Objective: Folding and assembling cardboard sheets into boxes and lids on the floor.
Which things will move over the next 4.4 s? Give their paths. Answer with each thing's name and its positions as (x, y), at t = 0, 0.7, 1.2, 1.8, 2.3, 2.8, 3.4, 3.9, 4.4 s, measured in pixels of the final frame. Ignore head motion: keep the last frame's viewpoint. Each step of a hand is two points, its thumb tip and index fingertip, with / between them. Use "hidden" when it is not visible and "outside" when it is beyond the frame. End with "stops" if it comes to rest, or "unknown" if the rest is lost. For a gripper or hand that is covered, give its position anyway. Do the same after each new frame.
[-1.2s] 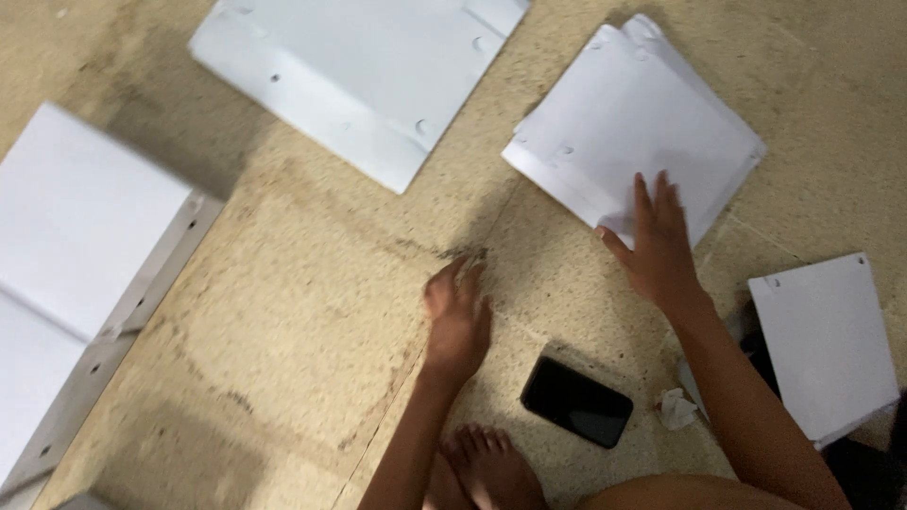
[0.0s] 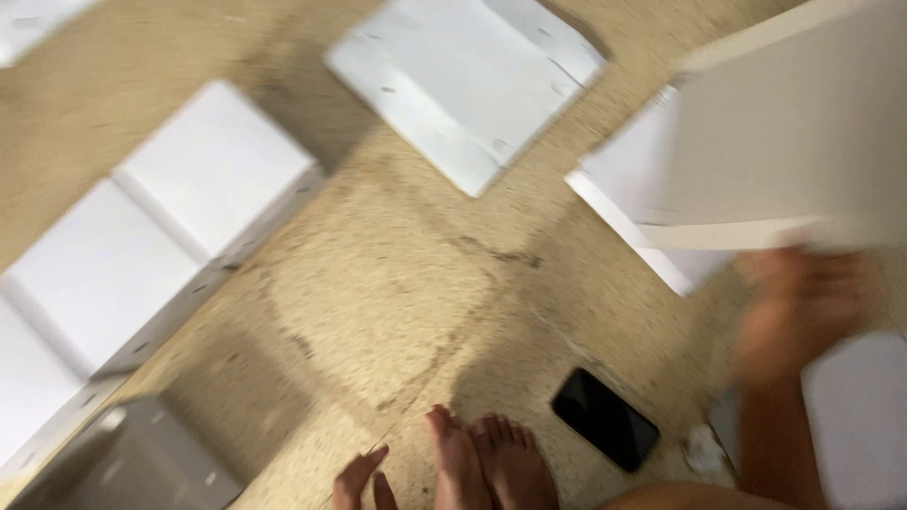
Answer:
white and grey cardboard lid sheet: (787, 135) (365, 389) (376, 368) (357, 401) (368, 458) (365, 467) (360, 468) stops
left hand: (380, 474)/(379, 460) (384, 502)/(395, 498) (392, 476)/(403, 467) (432, 456)/(438, 448) (440, 414)/(439, 397) (422, 408)/(424, 397) (428, 415)/(432, 404) (424, 406)/(426, 397) (432, 410)/(431, 400)
right hand: (799, 241)/(796, 250) (448, 402)/(442, 373) (448, 434)/(445, 429) (460, 412)/(459, 393) (456, 402)/(447, 378) (452, 403)/(456, 400) (444, 404)/(445, 403) (441, 424)/(433, 406) (452, 427)/(432, 408)

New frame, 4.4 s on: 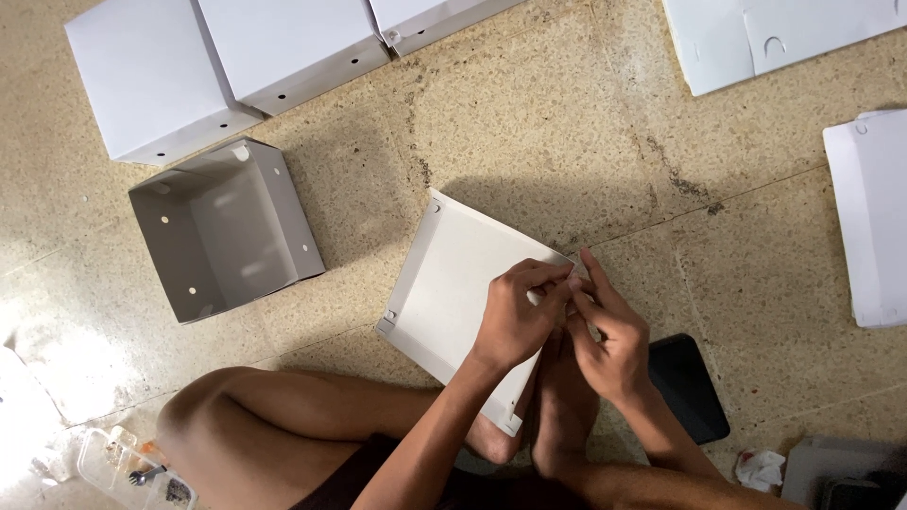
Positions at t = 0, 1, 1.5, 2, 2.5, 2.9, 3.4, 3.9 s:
white and grey cardboard lid sheet: (475, 299) (501, 240) (492, 237) (491, 224) (484, 222) (456, 264) (446, 276) (441, 276)
left hand: (574, 284)/(572, 273) (525, 370)/(528, 356) (520, 356)/(520, 346) (535, 331)/(534, 316) (530, 320)/(539, 299) (544, 323)/(537, 295) (543, 327)/(536, 297) (536, 331)/(535, 317)
right hand: (576, 308)/(567, 281) (573, 280)/(594, 240) (572, 275)/(585, 242) (539, 328)/(557, 274) (544, 314)/(543, 311) (554, 310)/(548, 313) (551, 318)/(549, 312) (543, 325)/(544, 320)

